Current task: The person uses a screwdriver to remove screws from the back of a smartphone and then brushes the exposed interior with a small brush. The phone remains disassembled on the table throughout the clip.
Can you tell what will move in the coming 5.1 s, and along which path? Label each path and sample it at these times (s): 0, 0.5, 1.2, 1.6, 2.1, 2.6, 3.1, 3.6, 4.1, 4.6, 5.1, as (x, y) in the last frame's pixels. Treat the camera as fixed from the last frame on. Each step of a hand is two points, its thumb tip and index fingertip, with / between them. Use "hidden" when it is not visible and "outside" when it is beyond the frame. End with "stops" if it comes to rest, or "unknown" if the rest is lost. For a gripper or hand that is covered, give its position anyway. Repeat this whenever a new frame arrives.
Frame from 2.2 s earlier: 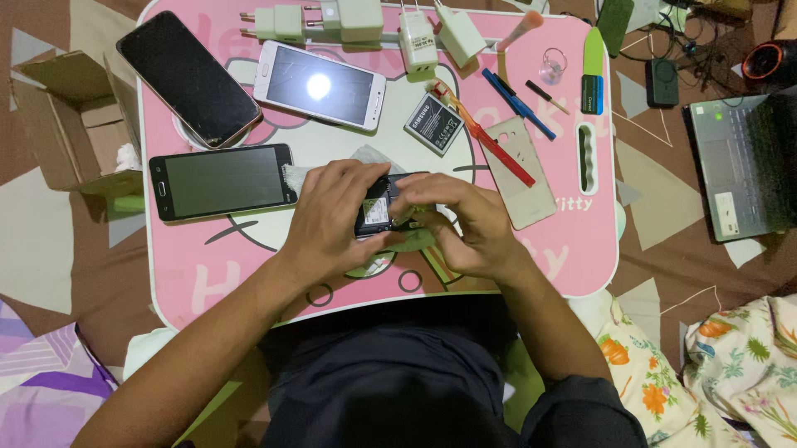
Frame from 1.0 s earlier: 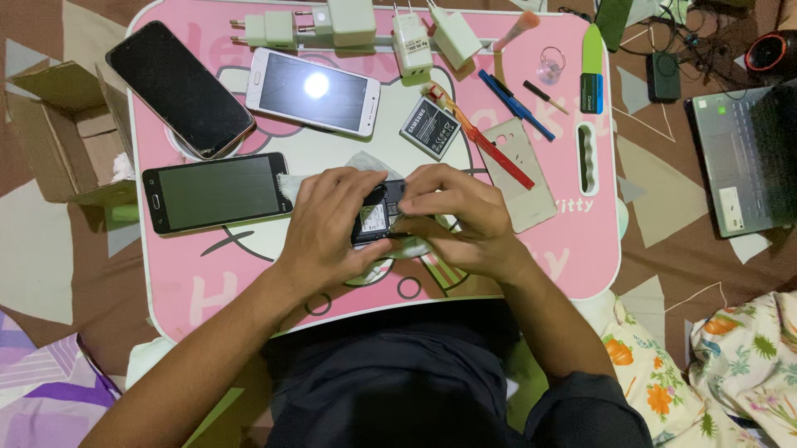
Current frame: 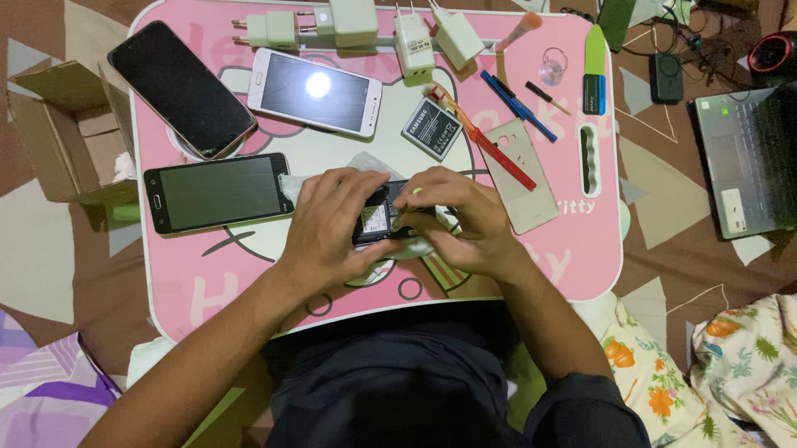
right hand: (406, 225)/(411, 196) (409, 225)/(409, 189) (404, 229)/(408, 191) (412, 224)/(416, 189) (404, 228)/(414, 199) (410, 227)/(408, 198) (401, 230)/(405, 202) (398, 234)/(407, 205) (403, 229)/(406, 202) (406, 232)/(410, 208) (407, 236)/(406, 214)

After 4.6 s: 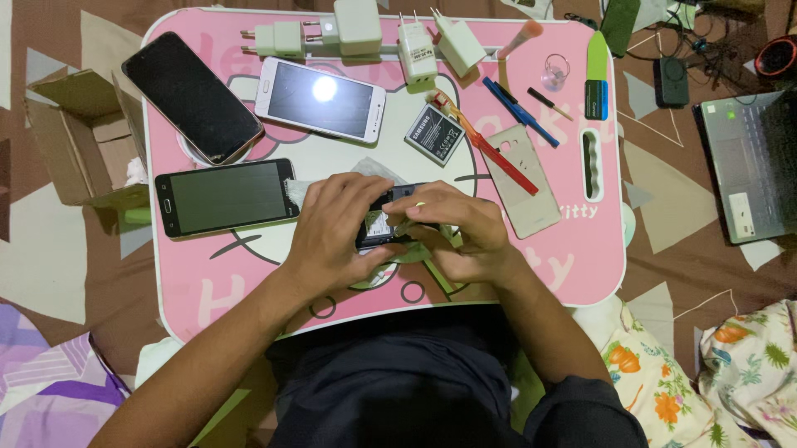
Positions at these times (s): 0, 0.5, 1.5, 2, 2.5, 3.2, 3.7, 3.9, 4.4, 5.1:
green precision screwdriver: (406, 223) (408, 222) (412, 212) (411, 213) (433, 211) (398, 235) (458, 196) (482, 181) (542, 142) (574, 131)
left hand: (386, 257)/(387, 184) (391, 255)/(387, 183) (391, 256)/(388, 182) (399, 255)/(390, 211) (400, 256)/(382, 210) (395, 252)/(382, 205) (385, 255)/(379, 208) (386, 255)/(380, 208) (401, 256)/(383, 208) (404, 255)/(383, 205)
right hand: (407, 233)/(410, 209) (408, 237)/(406, 215) (401, 230)/(415, 195) (417, 224)/(417, 190) (436, 220)/(419, 193) (394, 251)/(397, 233) (401, 247)/(400, 223) (400, 247)/(399, 223) (531, 147)/(542, 143) (541, 154)/(542, 149)

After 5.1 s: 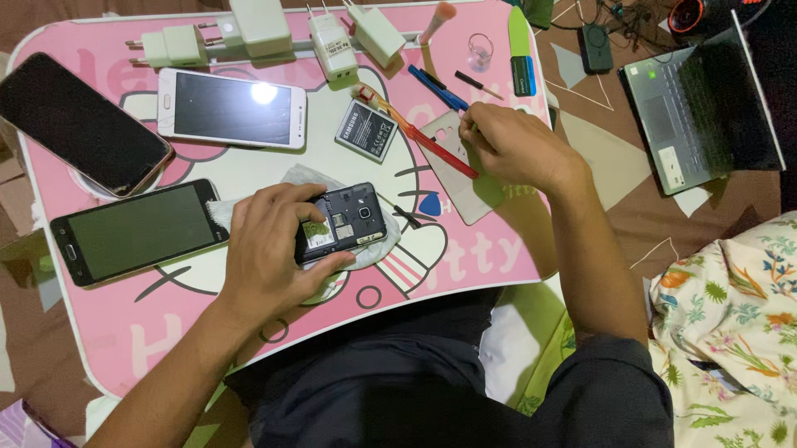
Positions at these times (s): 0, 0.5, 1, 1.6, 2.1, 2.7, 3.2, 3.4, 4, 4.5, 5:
black smartphone with back cover removed: (323, 225) (323, 225) (322, 226) (321, 226) (323, 225) (313, 223) (320, 229) (322, 231) (313, 248) stops
green precision screwdriver: (500, 113) (521, 101) (540, 148) (464, 179) (499, 201) (480, 224) (476, 234) (485, 238) (430, 208) (437, 212) (441, 218)
left hand: (350, 263)/(318, 216) (350, 262)/(318, 217) (349, 263)/(318, 217) (349, 263)/(318, 217) (350, 262)/(319, 213) (327, 281)/(280, 184) (326, 278)/(290, 189) (324, 276)/(292, 191) (329, 285)/(266, 230) stops
right hand: (474, 139)/(475, 134) (508, 113)/(499, 79) (551, 139)/(554, 132) (487, 175)/(480, 168) (532, 196)/(517, 188) (490, 221)/(502, 192) (487, 228)/(503, 199) (492, 222)/(506, 188) (423, 217)/(431, 184) (448, 200)/(451, 182) (460, 177)/(468, 165)

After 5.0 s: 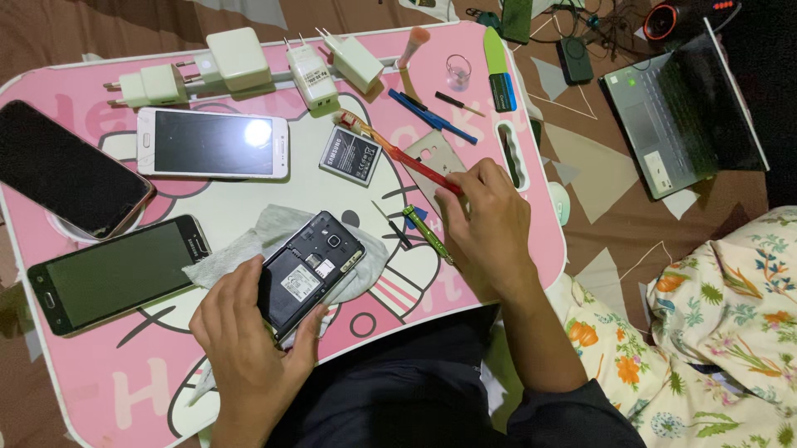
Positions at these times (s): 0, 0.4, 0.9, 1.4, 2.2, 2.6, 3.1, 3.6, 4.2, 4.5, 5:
red toothbrush: (402, 157) (407, 152) (407, 152) (427, 153) (382, 286) (388, 277) (378, 300) (365, 294) (350, 291) (345, 291) (356, 294)
left hand: (322, 311)/(254, 260) (321, 312)/(253, 262) (318, 313)/(252, 263) (327, 314)/(253, 263) (324, 311)/(244, 258) (323, 312)/(234, 260) (323, 312)/(236, 260) stops
right hand: (441, 193)/(448, 180) (440, 185)/(446, 177) (443, 185)/(454, 174) (480, 190)/(476, 177) (422, 307)/(417, 291) (427, 301)/(422, 287) (408, 332)/(392, 295) (397, 325)/(374, 289) (384, 327)/(360, 292) (377, 324)/(357, 293) (391, 327)/(367, 294)

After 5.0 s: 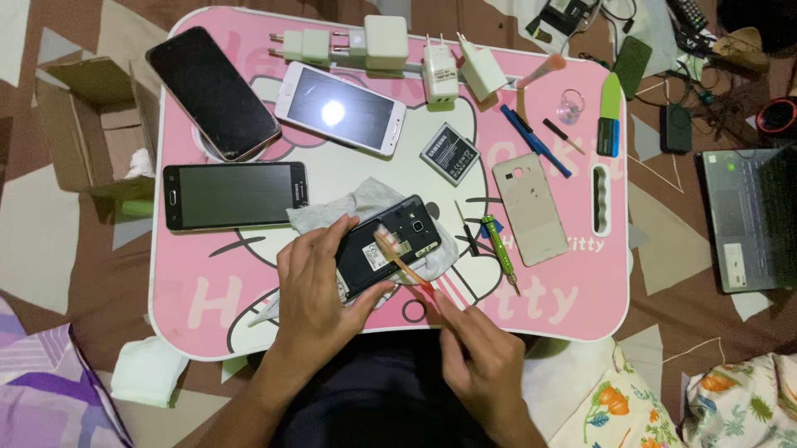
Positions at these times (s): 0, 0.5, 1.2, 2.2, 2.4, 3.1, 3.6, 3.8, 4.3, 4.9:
red toothbrush: (425, 285) (441, 282) (427, 275) (403, 275) (407, 272) (408, 258) (422, 256) (428, 282) (425, 298) (466, 286)
left hand: (393, 292)/(346, 217) (396, 289)/(346, 214) (395, 294)/(346, 214) (392, 297)/(315, 203) (391, 297)/(309, 205) (389, 293)/(298, 200) (391, 292)/(306, 200) (394, 291)/(307, 203) (393, 291)/(310, 203) (390, 285)/(318, 204)
right hand: (449, 326)/(440, 287) (466, 310)/(460, 284) (445, 294)/(443, 273) (440, 295)/(419, 273) (446, 291)/(420, 269) (439, 277)/(420, 254) (447, 280)/(439, 257) (451, 300)/(442, 276) (445, 307)/(432, 288) (485, 310)/(482, 285)

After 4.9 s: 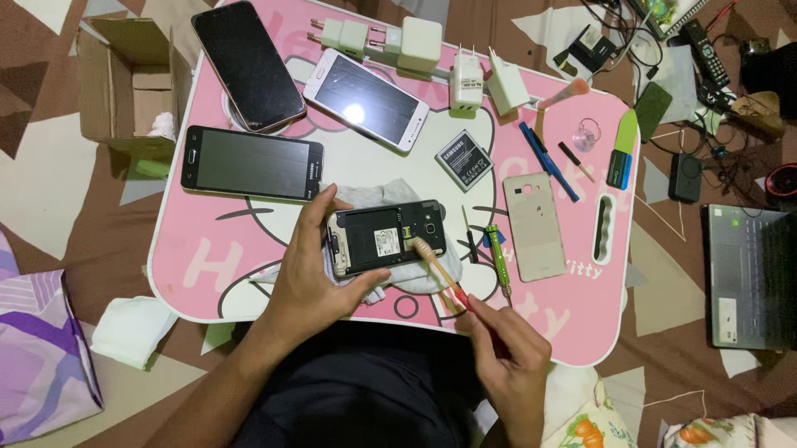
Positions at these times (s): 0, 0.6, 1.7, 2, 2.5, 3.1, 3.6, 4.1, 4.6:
black smartphone with back cover removed: (387, 236) (385, 236) (388, 236) (388, 234) (387, 235) (382, 262) (390, 260) stops
red toothbrush: (458, 292) (453, 291) (452, 286) (438, 290) (432, 286) (444, 314) (437, 306) stops
left hand: (385, 278)/(331, 186) (385, 278)/(335, 190) (399, 277)/(350, 214) (397, 278)/(351, 212) (397, 281)/(349, 214) (383, 304)/(341, 237) (390, 299)/(355, 234) stops
right hand: (474, 320)/(474, 294) (466, 319)/(468, 295) (465, 305)/(466, 286) (448, 310)/(450, 289) (445, 307)/(445, 285) (455, 328)/(460, 313) (445, 331)/(451, 309) (440, 323)/(450, 307) (442, 324)/(449, 308)

